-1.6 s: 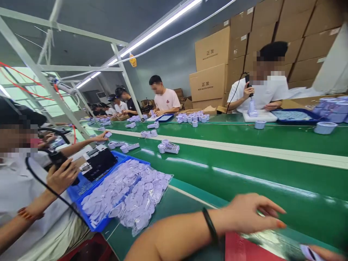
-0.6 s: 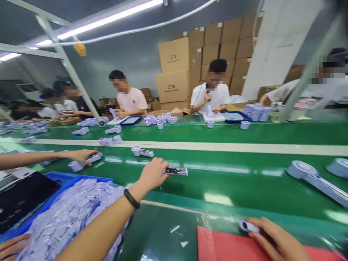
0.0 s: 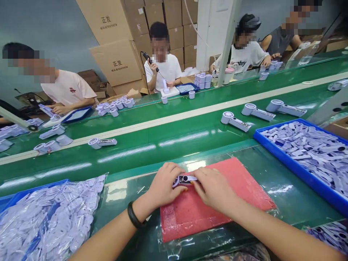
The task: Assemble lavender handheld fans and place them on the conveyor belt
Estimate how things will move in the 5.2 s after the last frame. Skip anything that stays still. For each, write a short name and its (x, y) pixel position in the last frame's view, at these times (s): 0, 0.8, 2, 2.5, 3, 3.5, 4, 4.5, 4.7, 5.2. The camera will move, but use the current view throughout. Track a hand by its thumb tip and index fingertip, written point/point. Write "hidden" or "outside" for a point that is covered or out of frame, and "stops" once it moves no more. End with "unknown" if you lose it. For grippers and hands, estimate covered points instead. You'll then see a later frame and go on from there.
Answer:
lavender handheld fan: (182, 181) (190, 189) hidden (176, 130) stops
lavender handheld fan: (102, 143) (102, 143) hidden hidden (119, 136) (177, 171) (194, 185) (193, 188) (193, 188) (196, 188)
lavender fan handle cover: (188, 178) (191, 188) hidden (176, 131) stops
lavender fan handle cover: hidden hidden hidden hidden (274, 152) (233, 173) (229, 174) (203, 185) stops
left hand: (186, 187)/(187, 176) (187, 194)/(191, 188) unknown
right hand: (195, 181)/(192, 180) (195, 194)/(187, 182) (307, 157)/(297, 151) (292, 146)/(288, 147) (272, 143)/(268, 143) (237, 170)/(230, 169) (232, 175)/(229, 173) (208, 187)/(205, 187) stops

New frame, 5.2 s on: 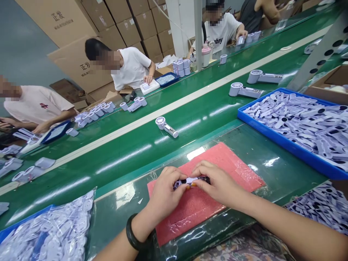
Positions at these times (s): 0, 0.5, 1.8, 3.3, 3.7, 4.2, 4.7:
left hand: (188, 184)/(189, 181) (189, 185)/(191, 183) (186, 190)/(183, 173) (184, 189)/(179, 172) stops
right hand: (195, 181)/(193, 182) (195, 182)/(193, 183) (197, 180)/(192, 177) (187, 184)/(185, 183) (187, 184)/(186, 183) (185, 185)/(185, 183) (185, 184)/(189, 184)

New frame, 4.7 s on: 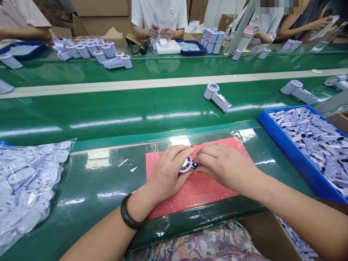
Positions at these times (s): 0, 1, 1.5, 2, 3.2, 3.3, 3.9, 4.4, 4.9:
lavender handheld fan: (193, 165) (192, 165) (194, 166) (196, 170) (195, 170) (195, 170) (195, 171) (194, 170) (189, 174)
lavender fan handle cover: (197, 165) (195, 165) (198, 165) (198, 169) (198, 171) (198, 171) (198, 171) (196, 171) (189, 173)
left hand: (191, 169)/(196, 150) (191, 168)/(196, 149) (193, 169)/(196, 149) (188, 164)/(189, 143) (188, 162)/(189, 144) (187, 162)/(188, 144) (187, 163)/(189, 145) (188, 165)/(190, 146) (196, 164)/(198, 153)
right hand: (197, 164)/(200, 165) (196, 167)/(199, 167) (200, 167)/(196, 163) (202, 171)/(195, 163) (197, 167)/(194, 164) (197, 168)/(192, 163) (195, 169)/(200, 170) (201, 170)/(195, 164) (207, 178)/(200, 173)

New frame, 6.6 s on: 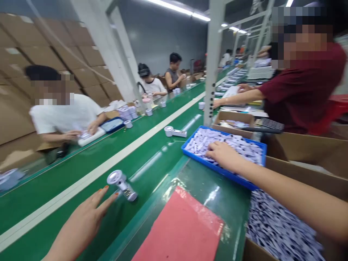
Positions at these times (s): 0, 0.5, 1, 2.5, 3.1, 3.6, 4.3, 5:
lavender handheld fan: hidden hidden outside outside outside outside (100, 198) (105, 202)
lavender fan handle cover: hidden hidden (177, 235) outside outside outside (101, 199) (107, 202)
left hand: (101, 211)/(117, 196) outside outside outside outside outside (86, 202)/(100, 192) unknown

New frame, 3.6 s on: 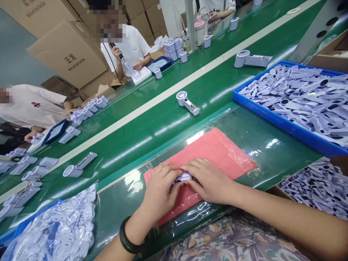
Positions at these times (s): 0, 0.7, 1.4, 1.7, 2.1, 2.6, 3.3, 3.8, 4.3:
lavender handheld fan: (182, 178) (148, 106) (151, 110) stops
lavender handheld fan: (80, 165) hidden hidden (129, 150) (172, 169) (178, 171) (175, 173) (182, 181) (183, 182)
lavender fan handle cover: (185, 176) (149, 106) (153, 110) stops
lavender fan handle cover: hidden hidden (221, 122) (214, 144) (208, 147) (194, 155) (185, 170) (189, 179) (187, 180)
left hand: (181, 181)/(186, 174) (139, 115)/(147, 112) unknown
right hand: (188, 181)/(181, 172) (264, 94)/(258, 91) (223, 116)/(220, 116) (212, 150)/(211, 141) (212, 147)/(203, 142) (194, 156)/(193, 154) (181, 171)/(179, 171) (187, 184)/(183, 183) (188, 185)/(182, 178)

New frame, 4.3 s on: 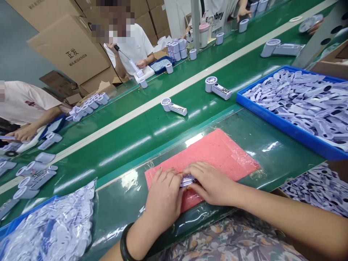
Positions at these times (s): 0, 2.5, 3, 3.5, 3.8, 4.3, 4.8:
lavender handheld fan: (185, 181) (165, 120) stops
lavender handheld fan: hidden (44, 183) (104, 155) (117, 157) (175, 172) (178, 176) (184, 183)
lavender handheld fan: hidden (45, 169) (97, 145) (111, 142) stops
lavender fan handle cover: (188, 180) (168, 119) stops
lavender fan handle cover: hidden hidden hidden (205, 156) (208, 156) (182, 174) (187, 180)
left hand: (181, 186)/(185, 177) (63, 166)/(63, 163) (108, 157)/(118, 146) (111, 160)/(114, 155) (164, 176)/(165, 169) (178, 179)/(182, 174) (183, 189)/(184, 186)

